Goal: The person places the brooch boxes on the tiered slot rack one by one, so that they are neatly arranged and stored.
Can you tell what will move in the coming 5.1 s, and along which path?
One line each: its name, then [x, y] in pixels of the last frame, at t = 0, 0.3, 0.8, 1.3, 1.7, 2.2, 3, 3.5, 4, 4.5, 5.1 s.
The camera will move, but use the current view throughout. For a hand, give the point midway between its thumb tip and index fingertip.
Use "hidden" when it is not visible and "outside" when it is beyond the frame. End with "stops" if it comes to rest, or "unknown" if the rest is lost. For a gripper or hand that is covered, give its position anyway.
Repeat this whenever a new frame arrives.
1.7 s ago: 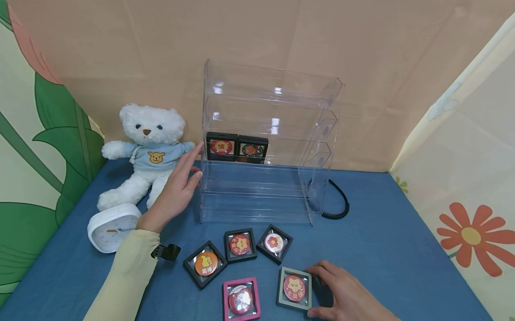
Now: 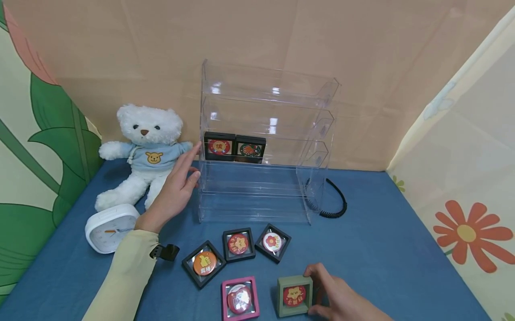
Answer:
green brooch box with red badge: [295, 296] [294, 296] [295, 292] [299, 279] [298, 267] [299, 250] [298, 229] [296, 219] [292, 213] [288, 206] [285, 196]
right hand: [303, 292] [301, 288] [302, 283] [305, 273] [305, 262] [307, 247] [306, 228] [304, 218] [300, 212] [297, 206] [293, 196]

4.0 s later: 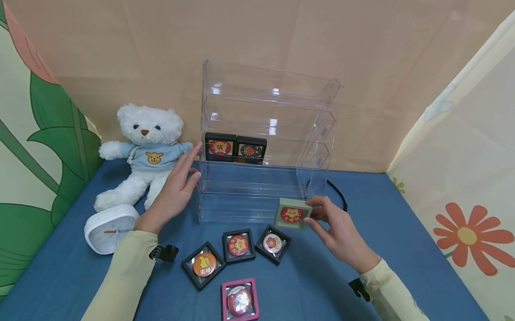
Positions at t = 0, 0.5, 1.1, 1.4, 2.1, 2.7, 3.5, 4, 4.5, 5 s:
green brooch box with red badge: [293, 214] [289, 207] [286, 197] [285, 191] [285, 179] [285, 165] [285, 151] [284, 144] [282, 145] [279, 152]
right hand: [301, 214] [297, 207] [294, 198] [294, 192] [294, 179] [294, 165] [294, 150] [293, 143] [291, 144] [287, 150]

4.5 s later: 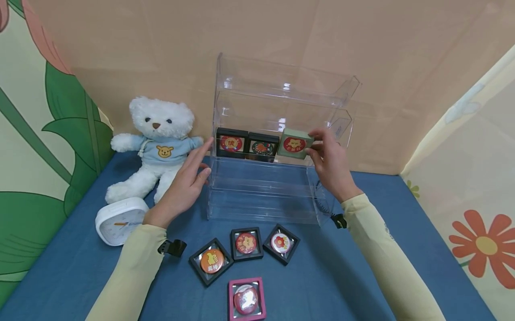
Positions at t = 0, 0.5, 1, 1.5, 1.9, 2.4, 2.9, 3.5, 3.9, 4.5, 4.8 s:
right hand: [304, 142] [300, 149] [298, 150] [304, 147] [309, 152] [306, 176] [302, 202] [297, 228] [297, 241] [296, 253] [294, 255]

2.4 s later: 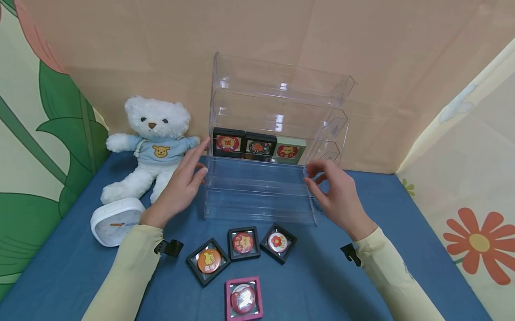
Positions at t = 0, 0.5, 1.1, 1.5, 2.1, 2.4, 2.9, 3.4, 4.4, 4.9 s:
right hand: [302, 175] [299, 201] [294, 227] [294, 240] [293, 252] [291, 254] [286, 254] [283, 250] [287, 244] [287, 244]

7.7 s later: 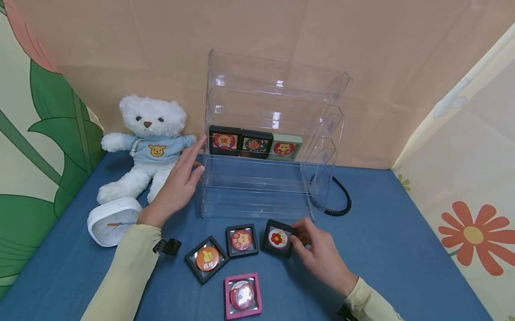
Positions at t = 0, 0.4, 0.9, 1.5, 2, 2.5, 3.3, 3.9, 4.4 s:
black brooch box with red flower on white badge: [278, 239] [278, 240] [288, 232] [314, 194] [326, 166] [328, 145] [326, 132] [326, 133] [319, 140]
right hand: [286, 234] [285, 237] [296, 227] [327, 192] [341, 163] [344, 140] [342, 126] [341, 126] [332, 133]

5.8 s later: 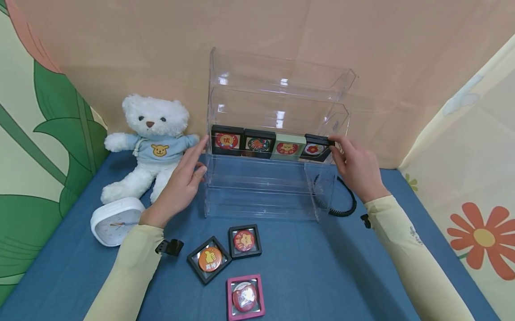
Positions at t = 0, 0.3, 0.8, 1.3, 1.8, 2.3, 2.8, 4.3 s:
right hand: [327, 144] [329, 142] [333, 151] [325, 171] [304, 200] [281, 231] [264, 240] [252, 238]

